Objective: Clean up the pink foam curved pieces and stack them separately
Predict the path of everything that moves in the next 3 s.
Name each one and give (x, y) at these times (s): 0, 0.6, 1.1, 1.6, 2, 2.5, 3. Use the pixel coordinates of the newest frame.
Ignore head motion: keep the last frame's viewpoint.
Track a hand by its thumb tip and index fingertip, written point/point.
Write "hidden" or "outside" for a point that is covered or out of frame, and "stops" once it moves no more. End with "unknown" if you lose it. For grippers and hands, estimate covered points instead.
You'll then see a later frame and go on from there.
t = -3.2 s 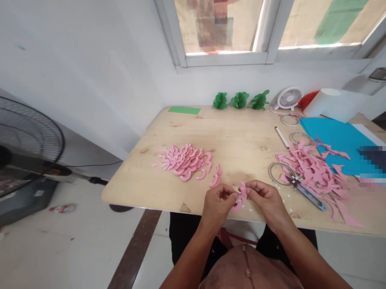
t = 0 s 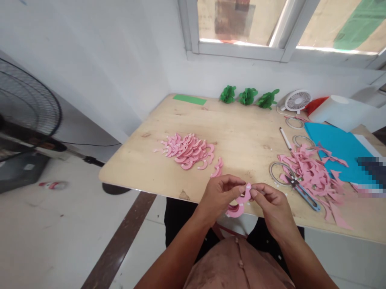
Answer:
left hand: (249, 189)/(247, 186) (249, 188)/(246, 191) (249, 190)/(244, 195) (245, 188)/(242, 191) stops

